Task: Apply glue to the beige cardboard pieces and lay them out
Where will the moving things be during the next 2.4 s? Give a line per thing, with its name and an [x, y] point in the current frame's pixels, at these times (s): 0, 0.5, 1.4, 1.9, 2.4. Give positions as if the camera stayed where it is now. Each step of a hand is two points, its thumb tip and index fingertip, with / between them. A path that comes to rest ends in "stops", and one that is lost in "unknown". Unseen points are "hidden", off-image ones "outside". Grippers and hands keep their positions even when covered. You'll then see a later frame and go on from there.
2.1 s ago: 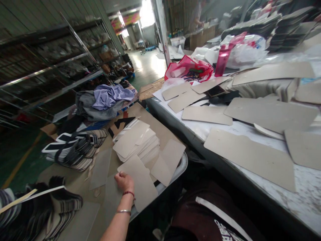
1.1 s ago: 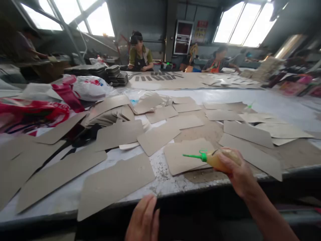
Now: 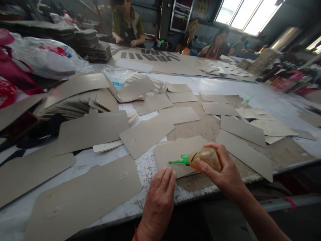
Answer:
glue squeeze bottle with green nozzle: [203, 159] [198, 158] [201, 159] [201, 161] [215, 155]
right hand: [198, 160]/[204, 149] [193, 159]/[200, 147] [195, 159]/[201, 147] [195, 162]/[200, 150] [211, 153]/[220, 144]

